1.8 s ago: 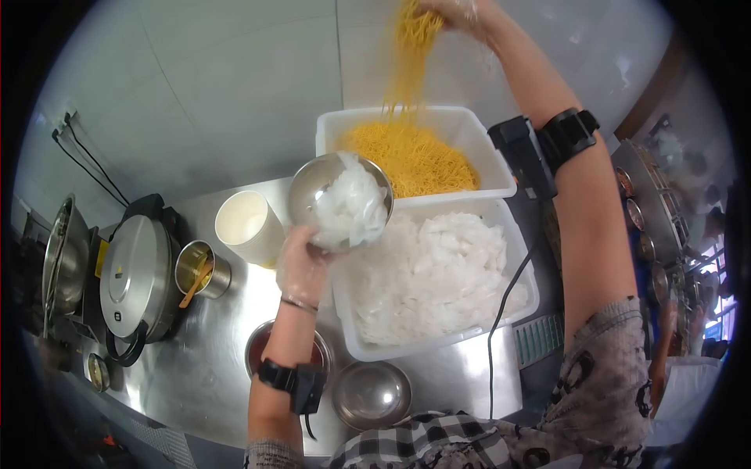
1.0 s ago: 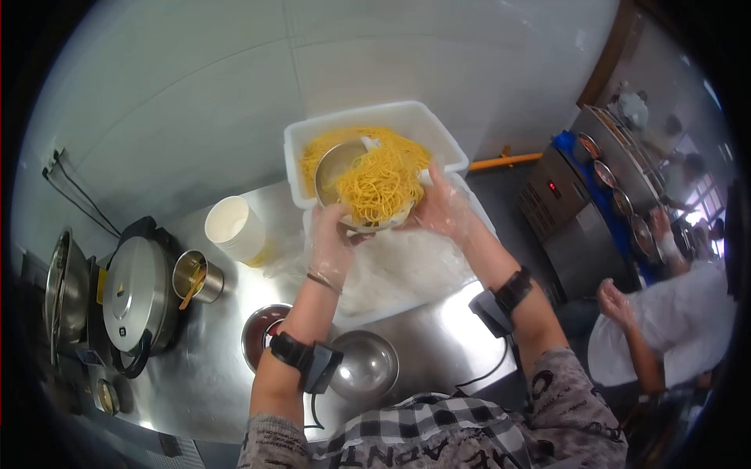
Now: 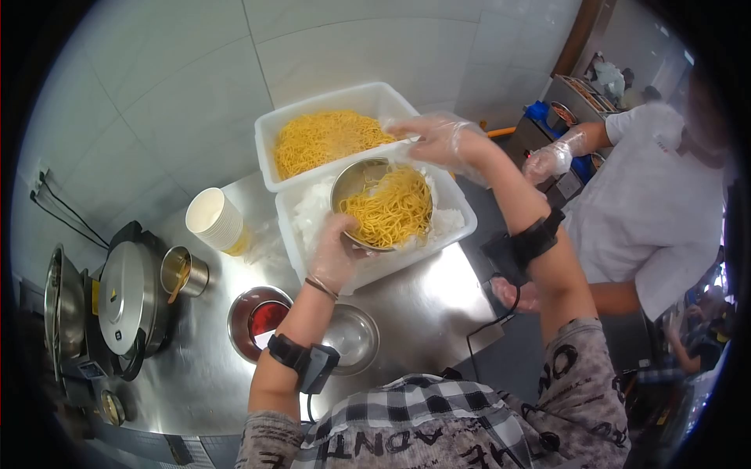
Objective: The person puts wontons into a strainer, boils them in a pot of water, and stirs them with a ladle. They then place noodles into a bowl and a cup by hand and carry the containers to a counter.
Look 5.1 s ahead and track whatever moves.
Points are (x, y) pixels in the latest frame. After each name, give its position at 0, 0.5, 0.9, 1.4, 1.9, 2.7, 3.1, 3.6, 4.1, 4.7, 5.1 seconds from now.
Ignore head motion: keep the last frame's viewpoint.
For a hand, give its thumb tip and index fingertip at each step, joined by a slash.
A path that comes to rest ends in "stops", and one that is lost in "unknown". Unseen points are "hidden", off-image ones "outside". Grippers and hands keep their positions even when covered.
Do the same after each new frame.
steel bowl: (381, 205) (351, 191) (337, 173) (353, 192) (464, 117) stops
steel bowl: (346, 339) (346, 339) (346, 339) (346, 339) (346, 339) (338, 358) (317, 251) (311, 233) (288, 217) (293, 228) (310, 225)
bunch of yellow noodles: (388, 208) (377, 208) (363, 171) (378, 176) (523, 96) stops
bunch of white flat noodles: hidden hidden hidden hidden hidden (336, 205) (322, 192) (324, 228) (305, 212) (306, 224) (324, 221)
left hand: (351, 220)/(354, 211) (334, 207)/(345, 208) (330, 192)/(331, 182) (343, 191)/(348, 189) (358, 249)/(353, 237) (320, 373)/(312, 354) (297, 275)/(294, 265) (285, 266)/(294, 258) (260, 256)/(270, 244) (265, 260)/(277, 253) (276, 249)/(297, 250)
right hand: (415, 155)/(392, 131) (386, 165)/(385, 146) (396, 184)/(393, 168) (358, 110)/(352, 89) (394, 279)/(394, 273) (349, 208)/(337, 194) (338, 174)/(321, 159) (413, 170)/(409, 161) (409, 174)/(396, 161) (347, 148)/(349, 136) (367, 176)/(357, 190)

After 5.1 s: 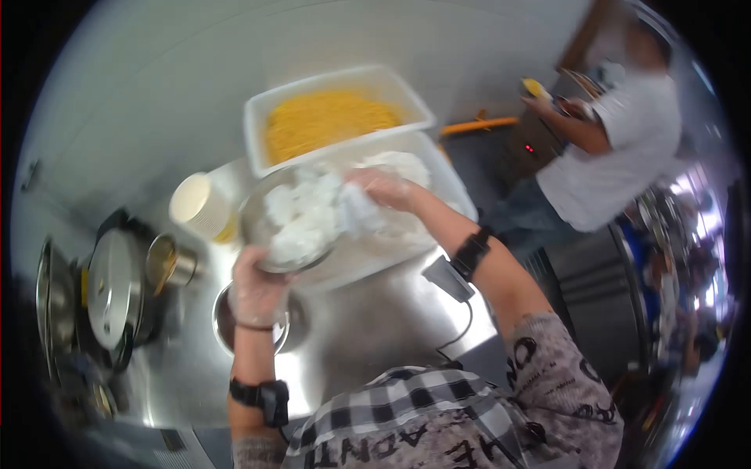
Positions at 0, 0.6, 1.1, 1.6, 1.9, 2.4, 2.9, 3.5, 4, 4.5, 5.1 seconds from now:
steel bowl: (291, 219) (277, 219) (255, 228) (282, 224) (285, 229) (278, 252) (285, 252) (295, 285) (431, 340) (567, 359) (629, 338)
bunch of white flat noodles: (304, 217) (278, 219) (253, 230) (279, 227) (283, 234) (279, 256) (287, 264) (296, 291) (441, 353) (573, 362) (629, 338)
left hand: (252, 247)/(275, 247) (257, 247)/(267, 247) (239, 260)/(247, 245) (271, 253)/(277, 236) (274, 257)/(279, 246) (261, 280)/(274, 256) (263, 276)/(266, 241) (267, 303)/(275, 290) (359, 342)/(362, 314) (513, 358)/(517, 339) (613, 335)/(615, 327)
right hand: (353, 166)/(344, 181) (332, 147)/(333, 136) (342, 164)/(341, 156) (328, 188)/(329, 170) (339, 197)/(343, 190) (373, 207)/(369, 202) (343, 199)/(339, 169) (334, 58)/(350, 44) (488, 212)/(424, 219) (618, 358)/(609, 337) (577, 421)/(570, 420)

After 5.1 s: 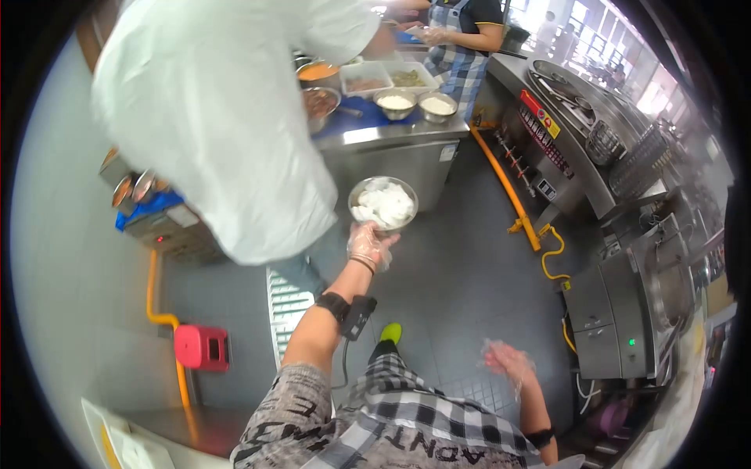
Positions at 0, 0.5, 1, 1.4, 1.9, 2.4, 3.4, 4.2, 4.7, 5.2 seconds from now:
steel bowl: (383, 204) (362, 116) (369, 116) stops
steel bowl: hidden hidden hidden hidden (616, 106) outside hidden hidden hidden hidden
bunch of white flat noodles: (383, 204) (364, 116) (369, 116) (369, 116) (369, 116) (369, 116) hidden hidden hidden hidden
left hand: (376, 228)/(367, 214) (367, 143)/(358, 144) (381, 258)/(375, 258) (443, 333)/(435, 332) (493, 260)/(478, 263) outside unknown
right hand: (496, 348)/(491, 349) (527, 303)/(521, 312) (657, 162)/(665, 156) (667, 142)/(668, 148) (640, 135)/(642, 133) outside outside unknown

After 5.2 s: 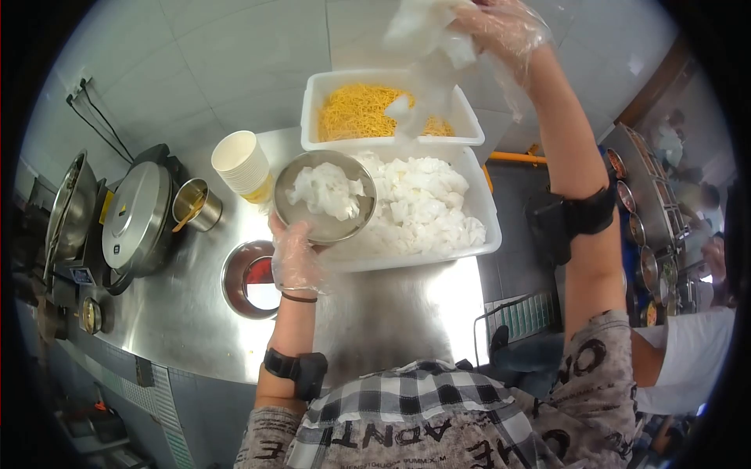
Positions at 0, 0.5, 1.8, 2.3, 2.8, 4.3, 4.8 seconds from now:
steel bowl: (325, 197) (359, 206) (635, 332) (649, 327) (651, 332) hidden hidden
bunch of white flat noodles: (326, 191) (360, 212) (634, 332) (649, 328) (651, 332) hidden hidden
left hand: (310, 225)/(288, 198) (339, 232)/(322, 200) (624, 328)/(625, 315) (643, 326)/(641, 317) (622, 354)/(618, 350) outside unknown
right hand: (453, 11)/(458, 8) (394, 154)/(411, 133) (592, 414)/(584, 416) (600, 439)/(592, 441) outside (393, 386)/(391, 384) (304, 459)/(306, 448)

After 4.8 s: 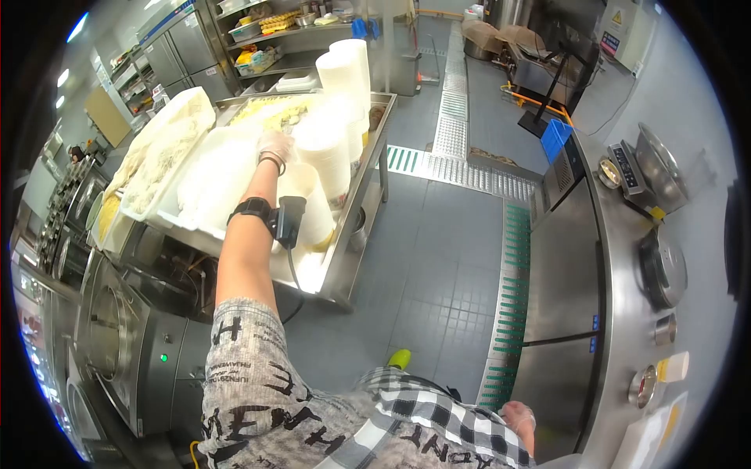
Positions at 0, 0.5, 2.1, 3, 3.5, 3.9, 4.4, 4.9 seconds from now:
white paper cup: (319, 134) (313, 124) (536, 259) (645, 395) (657, 394) (667, 405) (668, 430) (668, 422)
left hand: (286, 152)/(283, 148) (279, 137)/(276, 138) (294, 97)/(291, 83) (656, 388)/(651, 385) (669, 381)/(663, 376) (677, 394)/(675, 394) (675, 425)/(669, 424) (676, 415)/(673, 411)
right hand: (507, 409)/(506, 406) (434, 226)/(433, 218) (559, 278)/(563, 265) (649, 453)/(656, 453) (645, 434)/(654, 423) unknown

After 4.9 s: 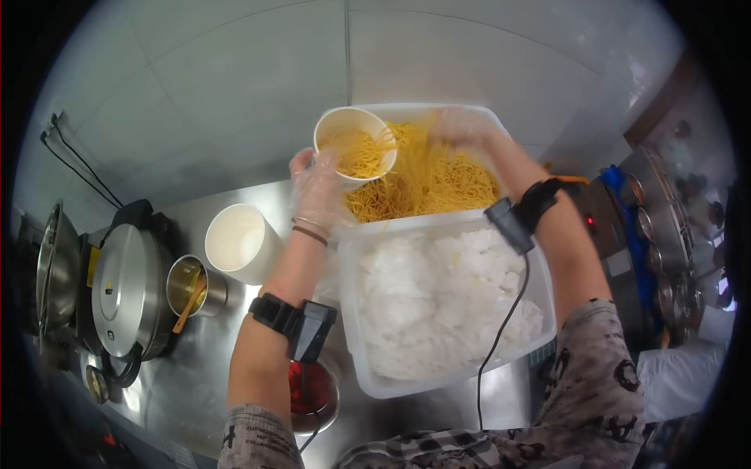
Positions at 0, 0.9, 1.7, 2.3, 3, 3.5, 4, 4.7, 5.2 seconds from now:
white paper cup: (354, 147) (352, 144) (406, 153) (560, 344) outside outside (614, 467) (657, 388) (665, 361)
bunch of yellow noodles: (358, 154) (360, 146) (416, 154) (567, 362) outside outside (615, 466) (658, 387) (665, 361)
left hand: (331, 150)/(323, 151) (323, 149)/(323, 147) (378, 151)/(372, 147) (546, 347)/(527, 317) outside (600, 468)/outside (622, 457)/(618, 460) (656, 387)/(656, 385) (666, 357)/(663, 357)
right hand: (431, 141)/(426, 134) (451, 173)/(444, 166) (434, 109)/(430, 83) (598, 357)/(596, 327) outside outside (618, 467)/(620, 465) outside outside

